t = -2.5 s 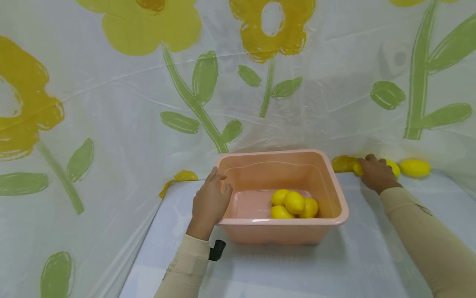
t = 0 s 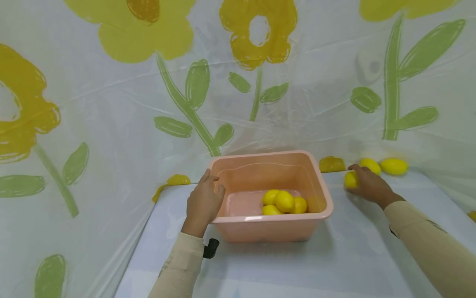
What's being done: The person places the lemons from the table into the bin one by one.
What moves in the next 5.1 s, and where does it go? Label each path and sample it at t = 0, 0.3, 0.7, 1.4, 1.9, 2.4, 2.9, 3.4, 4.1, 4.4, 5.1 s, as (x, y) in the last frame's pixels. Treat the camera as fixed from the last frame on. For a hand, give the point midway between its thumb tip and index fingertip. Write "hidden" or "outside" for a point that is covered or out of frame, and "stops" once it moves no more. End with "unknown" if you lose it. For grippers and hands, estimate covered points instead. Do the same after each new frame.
yellow lemon: (352, 180) (351, 182) (349, 188) (350, 196) (349, 198) (350, 196) (346, 193) (339, 190) (328, 180) (321, 178) (305, 174)
right hand: (348, 181) (347, 183) (344, 189) (344, 197) (343, 200) (343, 198) (340, 196) (333, 193) (322, 184) (316, 180) (301, 177)

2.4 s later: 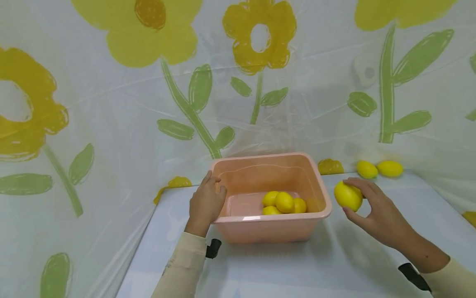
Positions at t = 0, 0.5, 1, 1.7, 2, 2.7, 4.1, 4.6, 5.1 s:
yellow lemon: (348, 195) (344, 192) (337, 189) (327, 180) (320, 178) (305, 175) (290, 179) (290, 185) (290, 192)
right hand: (342, 197) (339, 195) (332, 192) (321, 183) (315, 180) (301, 177) (285, 180) (283, 186) (284, 192)

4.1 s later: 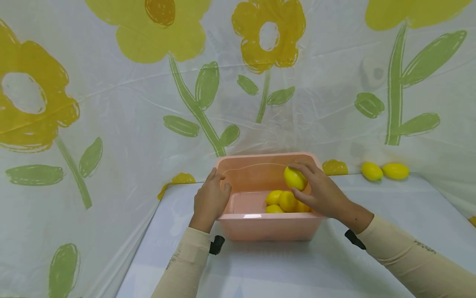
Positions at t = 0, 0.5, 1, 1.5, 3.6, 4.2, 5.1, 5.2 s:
yellow lemon: (295, 178) (295, 184) (295, 191) (293, 194) (287, 202) stops
right hand: (290, 179) (288, 185) (288, 191) (286, 197) (280, 206) (282, 200) (282, 200) (281, 195)

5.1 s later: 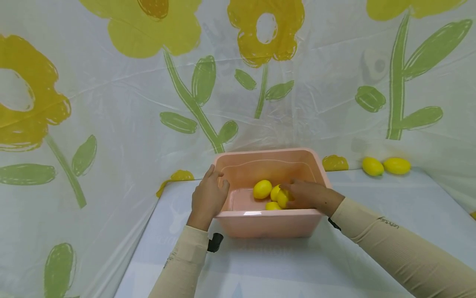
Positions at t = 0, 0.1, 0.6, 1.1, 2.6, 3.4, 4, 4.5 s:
right hand: (281, 197) (280, 192) (294, 174) (330, 177) (370, 176) (372, 169) stops

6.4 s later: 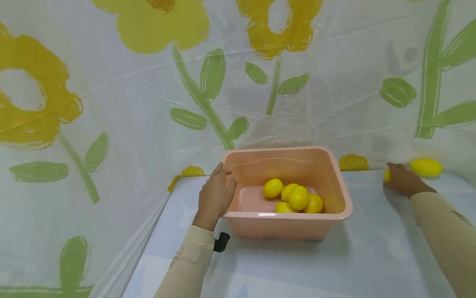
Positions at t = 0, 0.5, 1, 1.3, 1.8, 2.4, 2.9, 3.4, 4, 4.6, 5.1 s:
yellow lemon: (391, 175) (390, 183) (392, 191) (392, 196) (382, 202) (358, 193) (359, 192) (362, 179) (325, 179) (310, 178) (309, 181)
right hand: (389, 175) (388, 180) (392, 190) (391, 197) (372, 203) (346, 191) (348, 190) (349, 176) (313, 177) (298, 176) (298, 178)

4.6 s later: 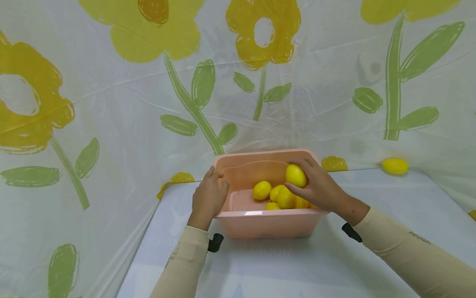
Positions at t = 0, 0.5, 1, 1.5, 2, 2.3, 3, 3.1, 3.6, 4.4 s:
yellow lemon: (296, 175) (295, 179) (293, 182) (294, 182) (294, 181) (303, 172) (339, 172) (343, 173) (353, 175) (315, 175)
right hand: (285, 174) (285, 177) (283, 181) (283, 181) (284, 180) (293, 170) (329, 169) (333, 170) (344, 172) (304, 175)

